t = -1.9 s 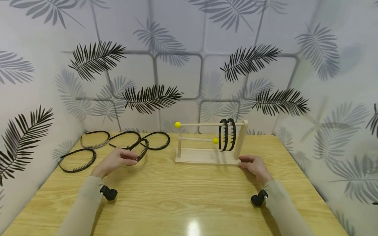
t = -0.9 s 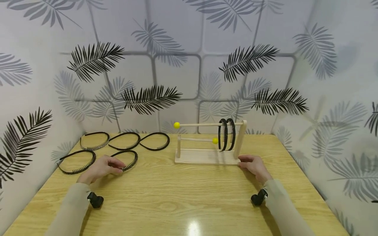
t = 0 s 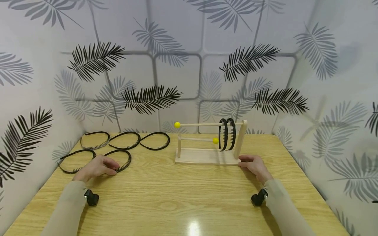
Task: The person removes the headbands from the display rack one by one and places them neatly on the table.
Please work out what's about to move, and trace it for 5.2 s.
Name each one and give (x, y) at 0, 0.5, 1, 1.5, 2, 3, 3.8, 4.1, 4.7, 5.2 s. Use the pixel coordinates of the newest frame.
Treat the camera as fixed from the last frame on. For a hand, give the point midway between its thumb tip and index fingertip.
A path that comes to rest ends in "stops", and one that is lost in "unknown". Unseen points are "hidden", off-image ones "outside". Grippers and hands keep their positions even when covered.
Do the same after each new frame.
left hand: (126, 166) (126, 160) (134, 153) (147, 147) (162, 146) (180, 143) (191, 140) (194, 138) (200, 133) (206, 133)

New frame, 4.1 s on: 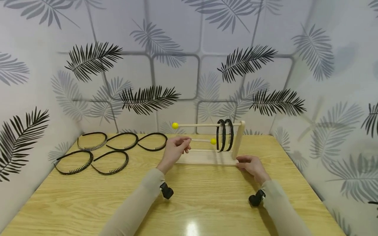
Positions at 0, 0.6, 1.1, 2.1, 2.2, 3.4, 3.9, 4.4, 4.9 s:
black toothed headband: (221, 136) (221, 136) (221, 136) (221, 136) (222, 135) (216, 135) (211, 135) (202, 136) (192, 136)
left hand: (192, 138) (198, 134) (204, 134) (221, 133) (222, 133) (217, 131) (211, 132) (200, 132) (189, 131)

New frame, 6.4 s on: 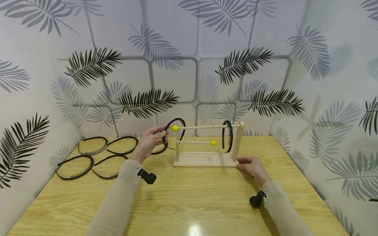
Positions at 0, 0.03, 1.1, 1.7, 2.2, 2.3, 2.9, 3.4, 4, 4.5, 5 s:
black toothed headband: (174, 134) (174, 134) (164, 138) (160, 148) (158, 157) (156, 158) (150, 165) (148, 165) stops
left hand: (169, 128) (169, 128) (168, 139) (169, 149) (169, 158) (168, 159) (164, 165) (162, 166) (160, 167) (160, 167) (160, 160)

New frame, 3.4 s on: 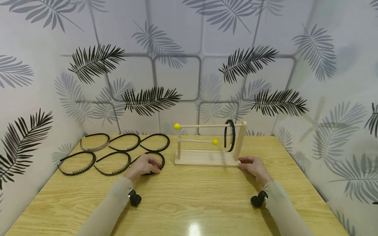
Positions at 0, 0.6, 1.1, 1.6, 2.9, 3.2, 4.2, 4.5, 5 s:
left hand: (164, 164) (162, 165) (161, 165) (162, 158) (183, 147) (186, 146) (198, 142) (201, 140) (204, 136)

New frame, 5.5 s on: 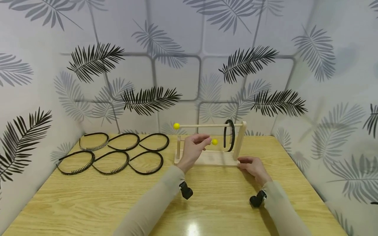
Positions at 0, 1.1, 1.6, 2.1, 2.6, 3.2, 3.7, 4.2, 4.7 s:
black toothed headband: (230, 135) (230, 135) (230, 135) (229, 136) (227, 136) (215, 135) (207, 134) (199, 133) (191, 133)
left hand: (210, 136) (226, 137) (231, 135) (230, 136) (226, 138) (215, 138) (208, 136) (199, 134) (192, 133)

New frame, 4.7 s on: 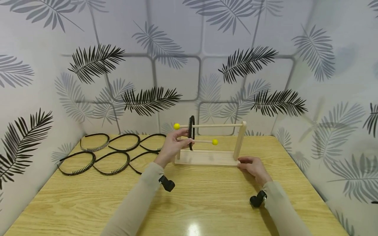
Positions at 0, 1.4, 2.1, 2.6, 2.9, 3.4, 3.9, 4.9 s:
black toothed headband: (191, 133) (180, 133) (173, 130) (167, 130) (165, 134) (166, 148) (168, 155) (181, 173)
left hand: (192, 133) (179, 131) (174, 130) (173, 134) (173, 139) (174, 155) (176, 161) (186, 182)

